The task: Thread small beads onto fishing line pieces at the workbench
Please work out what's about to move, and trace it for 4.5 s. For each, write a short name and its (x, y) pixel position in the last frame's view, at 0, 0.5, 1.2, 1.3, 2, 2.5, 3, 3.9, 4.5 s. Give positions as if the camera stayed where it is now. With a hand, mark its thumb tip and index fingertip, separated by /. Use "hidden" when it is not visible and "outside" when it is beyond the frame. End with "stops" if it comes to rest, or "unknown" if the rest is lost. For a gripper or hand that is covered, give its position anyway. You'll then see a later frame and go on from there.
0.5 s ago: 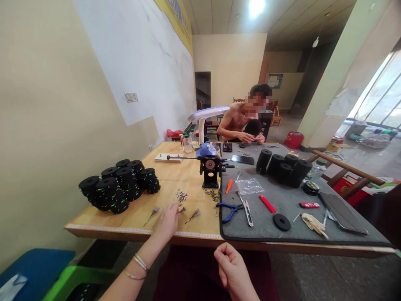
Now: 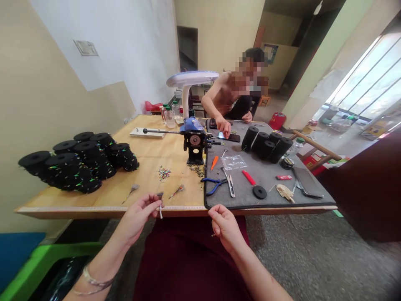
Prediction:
white-stemmed bundle of dark beads: (160, 203) (184, 227) (190, 239) (191, 240) (189, 235) (190, 235) stops
fishing line with small beads: (213, 233) (212, 235) (197, 233) (198, 232) hidden hidden hidden hidden hidden
left hand: (164, 201)/(160, 203) (183, 227)/(180, 224) (197, 234)/(193, 236) (197, 234)/(194, 237) (196, 232)/(192, 236) (196, 232)/(193, 236) (197, 233)/(193, 237) (199, 236)/(194, 241) (199, 238)/(196, 237)
right hand: (210, 210)/(212, 214) (208, 211)/(211, 215) (197, 226)/(201, 233) (197, 226)/(201, 233) (192, 238)/(196, 245) (192, 238)/(193, 246) (193, 236)/(195, 245) (196, 230)/(197, 235) (201, 223)/(203, 232)

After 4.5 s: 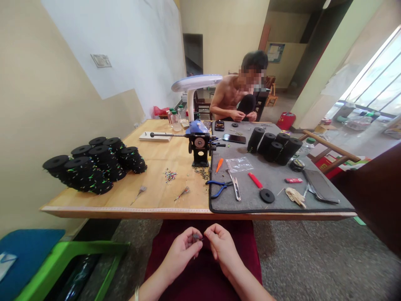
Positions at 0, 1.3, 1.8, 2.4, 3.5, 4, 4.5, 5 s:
white-stemmed bundle of dark beads: (196, 240) (186, 229) (173, 230) (192, 234) stops
left hand: (204, 242)/(201, 241) (191, 223)/(190, 225) (178, 224)/(178, 225) (198, 229)/(198, 233) (197, 234)/(196, 239) stops
right hand: (205, 227)/(208, 236) (206, 242)/(208, 243) (206, 230)/(209, 236) (202, 236)/(204, 241) (199, 235)/(204, 242) (195, 239)/(201, 246) (198, 235)/(205, 243) (197, 236)/(205, 243)

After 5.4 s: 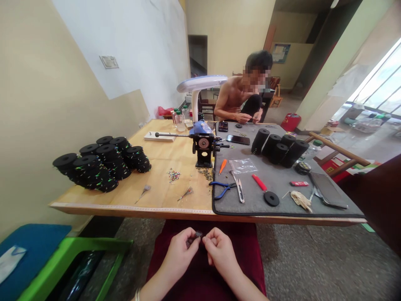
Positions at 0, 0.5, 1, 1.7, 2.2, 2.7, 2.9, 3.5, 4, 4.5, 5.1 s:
white-stemmed bundle of dark beads: (197, 236) (199, 238) (199, 239) (193, 239) (190, 229) (181, 234) (185, 241) (189, 231) (192, 226) (175, 204) (171, 192)
left hand: (201, 237)/(199, 245) (204, 238)/(202, 245) (207, 242)/(204, 248) (205, 239)/(205, 244) (199, 228)/(199, 231) (191, 229)/(193, 228) (200, 236)/(198, 243) (203, 229)/(200, 238) (203, 225)/(202, 232) (183, 203)/(183, 206) (163, 192)/(167, 178)
right hand: (201, 235)/(207, 244) (202, 234)/(206, 240) (209, 230)/(212, 236) (205, 234)/(209, 239) (206, 246)/(209, 247) (208, 238)/(210, 242) (206, 238)/(210, 243) (207, 231)/(204, 236) (199, 231)/(204, 235) (209, 217)/(212, 222) (208, 224)/(209, 229)

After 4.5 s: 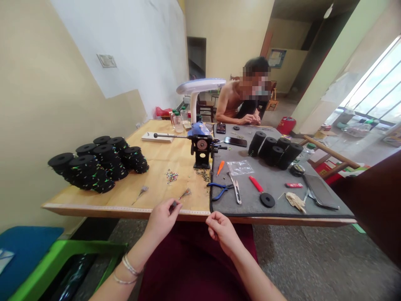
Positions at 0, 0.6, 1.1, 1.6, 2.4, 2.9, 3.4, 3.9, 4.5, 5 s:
white-stemmed bundle of dark beads: (174, 206) (170, 194) stops
thin-stemmed bundle of gray beads: (142, 193) (142, 193) (143, 187) (189, 239) (193, 238) (185, 236) (184, 236) (185, 236) (188, 239) (187, 241)
left hand: (181, 205)/(181, 207) (160, 193)/(166, 179) (142, 190)/(144, 184) (194, 238)/(192, 241) (200, 240)/(195, 247) (196, 236)/(193, 242) (194, 235)/(191, 242) (195, 235)/(191, 242) (197, 240)/(193, 247) (198, 240)/(196, 248)
right hand: (206, 219)/(210, 224) (206, 225)/(207, 230) (201, 230)/(204, 235) (197, 233)/(199, 239) (195, 233)/(199, 240) (197, 235)/(200, 243) (193, 239)/(198, 246) (193, 239)/(197, 247) (195, 235)/(198, 242) (200, 232)/(202, 238)

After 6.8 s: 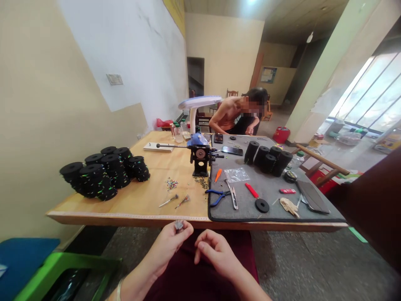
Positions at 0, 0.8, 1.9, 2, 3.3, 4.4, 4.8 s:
thin-stemmed bundle of gray beads: (179, 227) (146, 196) stops
silver thread snips: (234, 196) (234, 196) (234, 192) (237, 192) (224, 209) (230, 204) (230, 204)
fishing line with small beads: hidden hidden (211, 257) (211, 257) (209, 243) hidden hidden
left hand: (196, 226)/(190, 235) (164, 208)/(165, 206) (207, 235)/(204, 244) (206, 237)/(203, 246) (210, 246)/(206, 255) (160, 231)/(163, 231) (165, 235)/(170, 228)
right hand: (198, 242)/(198, 247) (203, 236)/(205, 244) (236, 199)/(236, 197) (240, 199)/(239, 199) (225, 212)/(225, 210) (178, 218)/(177, 223) (173, 216)/(174, 219)

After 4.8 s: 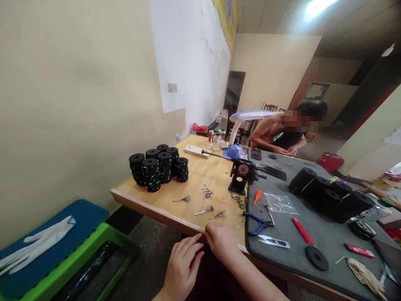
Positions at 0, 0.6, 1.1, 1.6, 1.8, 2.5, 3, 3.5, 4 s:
fishing line with small beads: hidden hidden hidden hidden (209, 234) (214, 236) (222, 240) (238, 261) (251, 269)
left hand: (200, 253)/(205, 246) (197, 247)/(203, 237) (197, 245)/(202, 232) (197, 241)/(202, 230) (197, 241)/(203, 231) (197, 240)/(204, 231) (212, 245)/(218, 238) (238, 259)/(234, 268) (247, 265)/(240, 273)
right hand: (207, 231)/(207, 235) (204, 229)/(205, 232) (205, 229)/(205, 232) (214, 233)/(211, 235) (219, 235)/(216, 237) (232, 242)/(229, 243) (232, 243)/(228, 245) (247, 271)/(239, 264) (264, 279)/(257, 278)

